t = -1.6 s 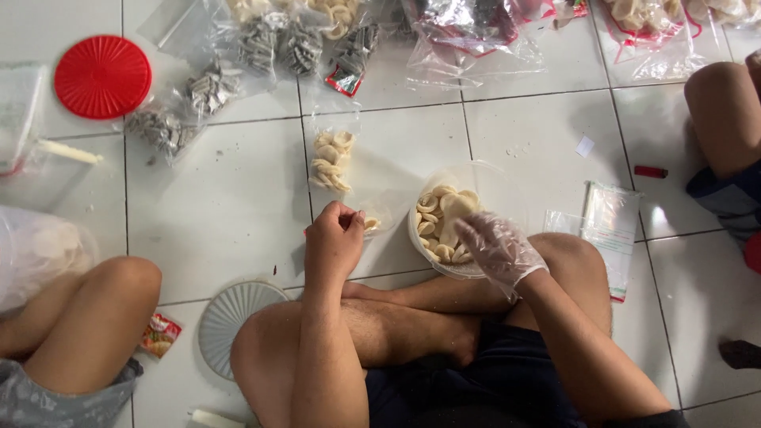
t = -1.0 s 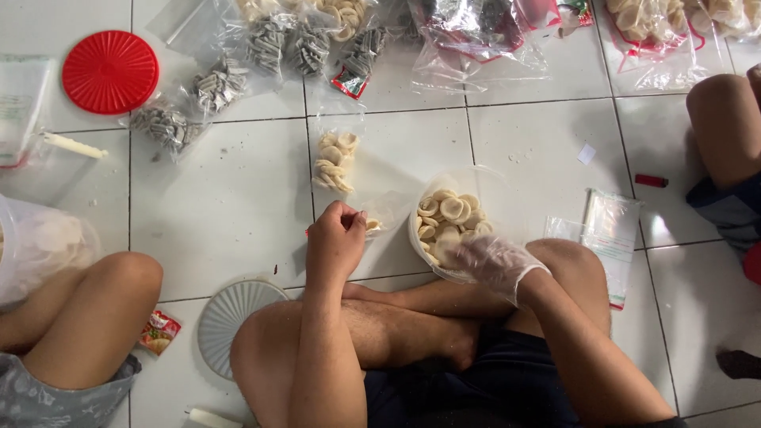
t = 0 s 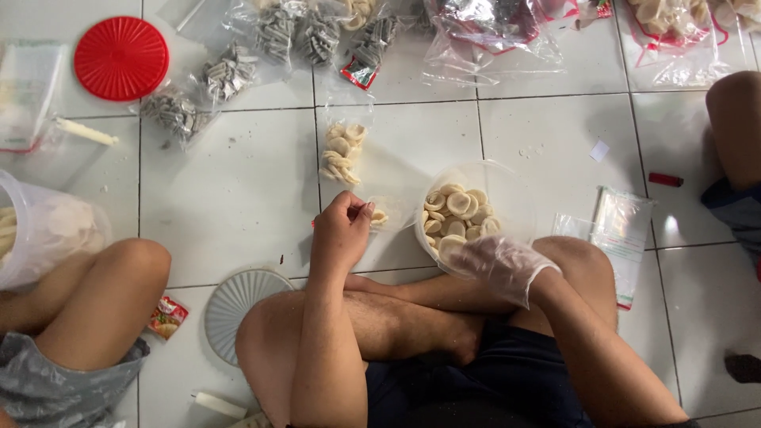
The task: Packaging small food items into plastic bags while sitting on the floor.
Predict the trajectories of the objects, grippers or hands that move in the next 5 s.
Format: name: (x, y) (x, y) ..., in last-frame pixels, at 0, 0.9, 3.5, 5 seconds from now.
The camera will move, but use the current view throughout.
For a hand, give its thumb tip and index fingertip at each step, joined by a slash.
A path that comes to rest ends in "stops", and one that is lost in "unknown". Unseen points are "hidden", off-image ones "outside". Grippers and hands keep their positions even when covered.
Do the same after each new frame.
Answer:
handful of pale round crackers: (453, 250) (458, 199) hidden hidden
right hand: (485, 233)/(482, 239) (455, 225)/(459, 223) (489, 237)/(462, 251) (414, 225)/(414, 221)

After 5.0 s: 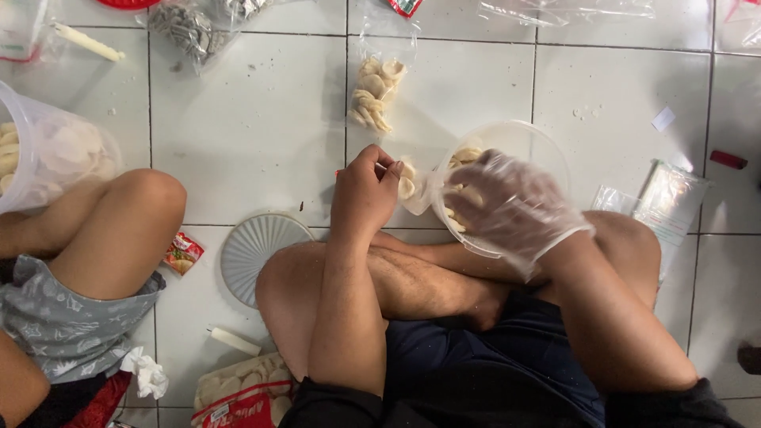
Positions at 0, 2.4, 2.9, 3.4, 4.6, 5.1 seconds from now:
handful of pale round crackers: hidden (503, 191) hidden hidden (522, 196) (509, 184)
right hand: (450, 196)/(448, 191) (505, 189)/(515, 187) (470, 185)/(480, 182) (479, 213)/(479, 199) (538, 195)/(532, 184) (515, 192)/(521, 191)

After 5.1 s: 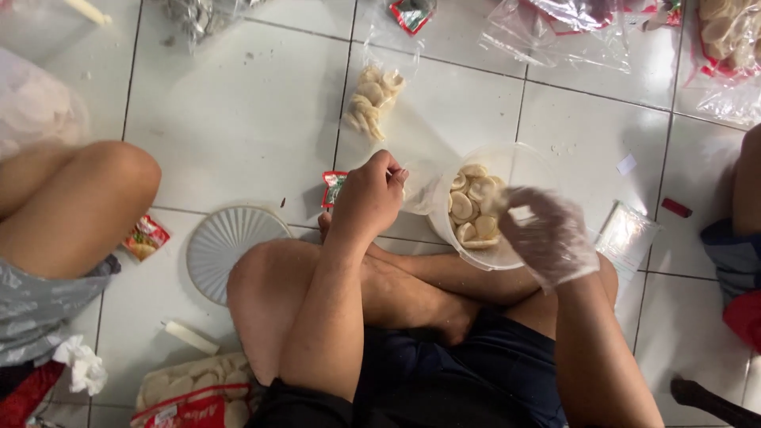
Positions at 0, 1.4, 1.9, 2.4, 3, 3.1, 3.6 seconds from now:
handful of pale round crackers: (499, 200) (495, 181) (494, 201) (492, 194) hidden hidden hidden
right hand: (505, 208)/(510, 208) (485, 190)/(495, 186) (503, 208)/(501, 201) (494, 210)/(502, 190) (459, 199)/(479, 170) (440, 197)/(451, 185) (443, 191)/(439, 189)

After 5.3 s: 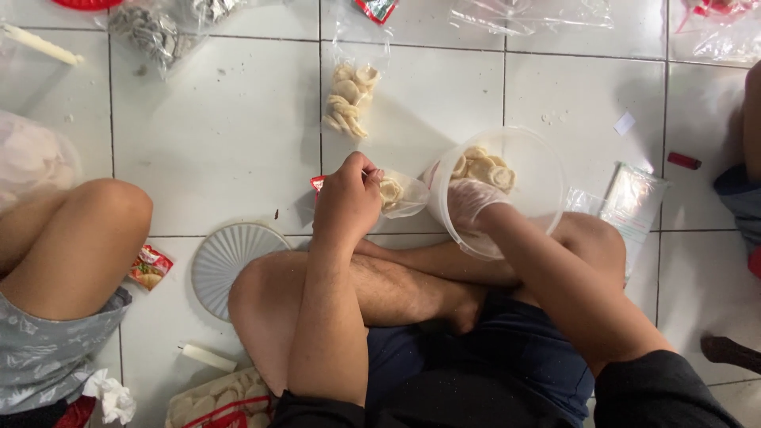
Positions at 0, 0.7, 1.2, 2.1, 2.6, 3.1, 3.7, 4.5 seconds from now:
right hand: (464, 193)/(462, 179) (485, 194)/(478, 197) (498, 194)/(483, 192) (477, 175)/(479, 177) (472, 174)/(477, 168) (487, 192)/(483, 191) (447, 188)/(456, 187) (447, 185)/(440, 168)

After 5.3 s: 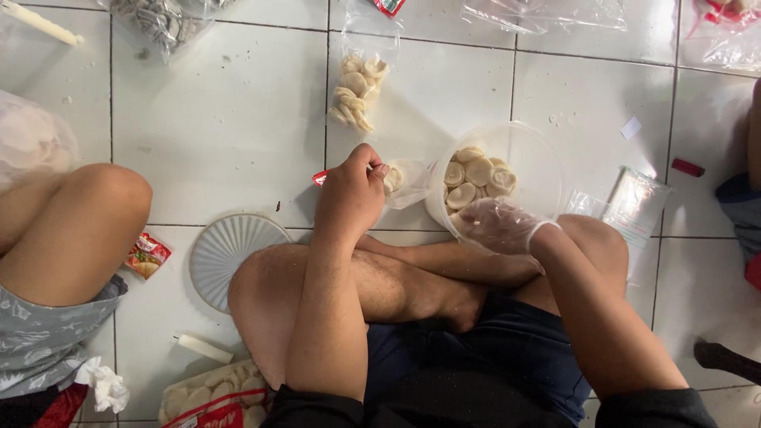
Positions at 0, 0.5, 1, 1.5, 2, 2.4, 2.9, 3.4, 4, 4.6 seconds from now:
small clear plastic bag of round crackers: (401, 182) (396, 184) (393, 185) (396, 182) (397, 176) (410, 199) outside (493, 385) (417, 332) (424, 242)
handful of pale round crackers: hidden (461, 223) (401, 182) hidden hidden hidden hidden hidden hidden hidden
left hand: (379, 168)/(381, 173) (376, 169)/(378, 175) (374, 167)/(376, 172) (376, 171)/(377, 177) (376, 168)/(377, 178) (399, 268)/(347, 149) (491, 408)/(471, 375) (499, 416)/(460, 311) (429, 372)/(419, 312) (432, 277)/(425, 233)
right hand: (476, 206)/(470, 201) (473, 226)/(468, 223) (412, 194)/(402, 168) (425, 171)/(424, 165) (431, 162)/(425, 155) (465, 216)/(458, 215) outside outside/(534, 339) (448, 391)/(469, 259) (450, 311)/(451, 197)

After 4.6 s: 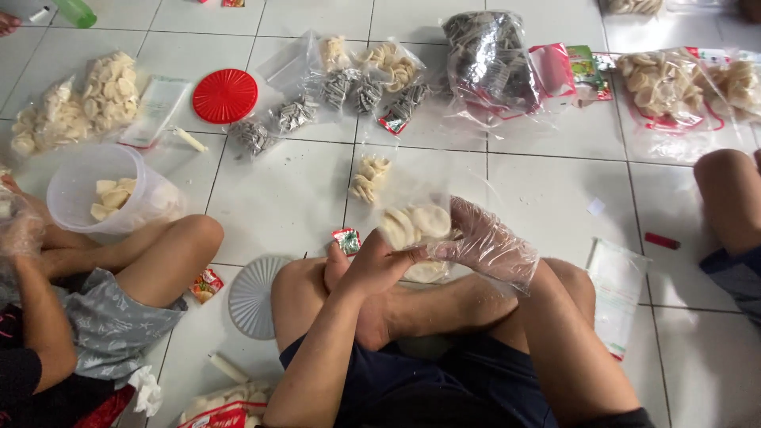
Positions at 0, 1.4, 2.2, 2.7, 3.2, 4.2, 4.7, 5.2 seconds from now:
small clear plastic bag of round crackers: (416, 224) (442, 231) (439, 225) (436, 200) (464, 211) (440, 195) stops
left hand: (426, 257)/(422, 228) (422, 199)/(428, 192) (446, 216)/(428, 192) (441, 206)/(419, 185) (456, 255)/(435, 195) (410, 211)/(435, 199) (421, 206)/(434, 188) (430, 208)/(430, 191)
right hand: (429, 259)/(431, 193) (443, 218)/(446, 192) (437, 221)/(440, 210) (438, 224)/(450, 179) (470, 230)/(474, 171) (472, 177)/(484, 157) (467, 171)/(465, 150) (466, 169)/(458, 166)

